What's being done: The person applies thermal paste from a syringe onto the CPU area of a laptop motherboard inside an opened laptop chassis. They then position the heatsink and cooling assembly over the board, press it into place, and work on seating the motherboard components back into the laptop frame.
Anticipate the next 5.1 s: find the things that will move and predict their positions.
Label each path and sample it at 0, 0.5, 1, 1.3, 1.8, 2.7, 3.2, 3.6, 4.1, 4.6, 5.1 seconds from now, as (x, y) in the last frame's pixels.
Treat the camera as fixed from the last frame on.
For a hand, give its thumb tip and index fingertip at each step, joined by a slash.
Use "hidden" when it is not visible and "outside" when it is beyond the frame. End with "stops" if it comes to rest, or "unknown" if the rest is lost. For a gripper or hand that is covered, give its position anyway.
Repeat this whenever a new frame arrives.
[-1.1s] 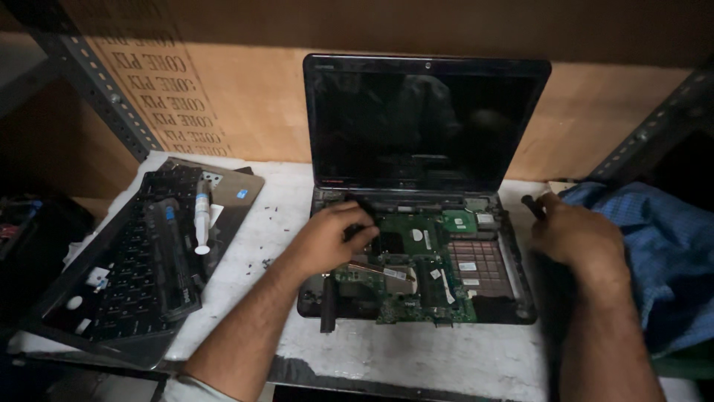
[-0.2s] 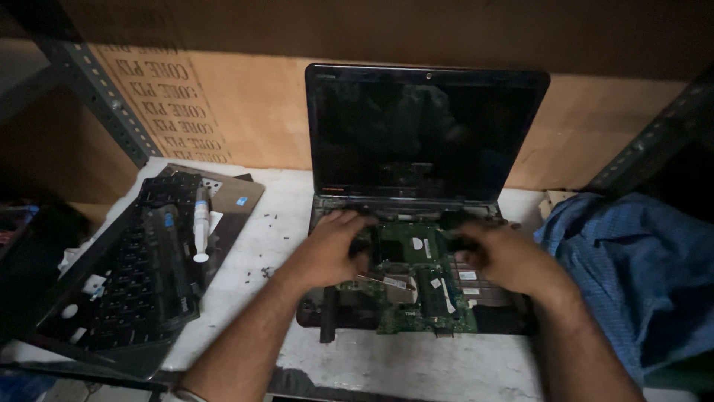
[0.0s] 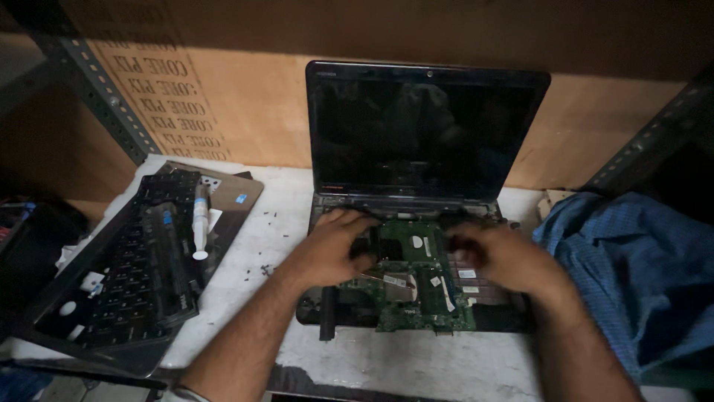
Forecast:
green laptop motherboard with heatsink: (404, 271) (403, 271) (404, 271) (403, 271) (406, 268) (419, 291) stops
black screwdriver: hidden (516, 234) (515, 231) (530, 204) (511, 196) (492, 221) (539, 241) (499, 247) (464, 245) (454, 231) (463, 223)
left hand: (370, 261)/(373, 222) (382, 266)/(377, 220) (379, 272)/(380, 221) (380, 270)/(381, 222) (378, 275)/(382, 212) (387, 295)/(402, 224) (387, 292)/(399, 227) stops
right hand: (457, 254)/(452, 230) (528, 243)/(530, 234) (521, 243)/(530, 240) (519, 205)/(534, 207) (512, 204)/(509, 199) (471, 219)/(473, 233) (541, 248)/(571, 231) (496, 254)/(513, 244) (462, 249)/(480, 239) (448, 243)/(461, 218) (451, 229)/(450, 199)

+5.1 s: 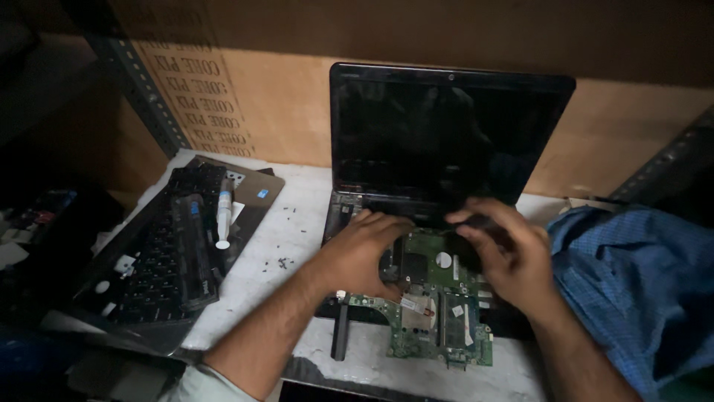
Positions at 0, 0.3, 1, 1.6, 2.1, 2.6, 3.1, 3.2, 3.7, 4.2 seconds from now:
black screwdriver: (477, 227) (469, 217) (449, 212) (454, 209) (446, 213) (453, 205) (458, 209) stops
left hand: (394, 293)/(410, 227) (395, 295)/(409, 233) (400, 290)/(406, 242) (396, 290)/(404, 252) (397, 292)/(405, 245) (399, 290)/(407, 243) (400, 288)/(409, 240) (400, 290)/(408, 241) (411, 271)/(411, 233) (406, 251)/(408, 234)
right hand: (466, 232)/(465, 203) (449, 229)/(455, 186) (438, 218)/(440, 176) (444, 215)/(442, 193) (442, 218)/(434, 197) (441, 208)/(448, 182) (442, 208)/(450, 188) (442, 214)/(449, 193) (448, 217)/(457, 195) (447, 217)/(461, 191)

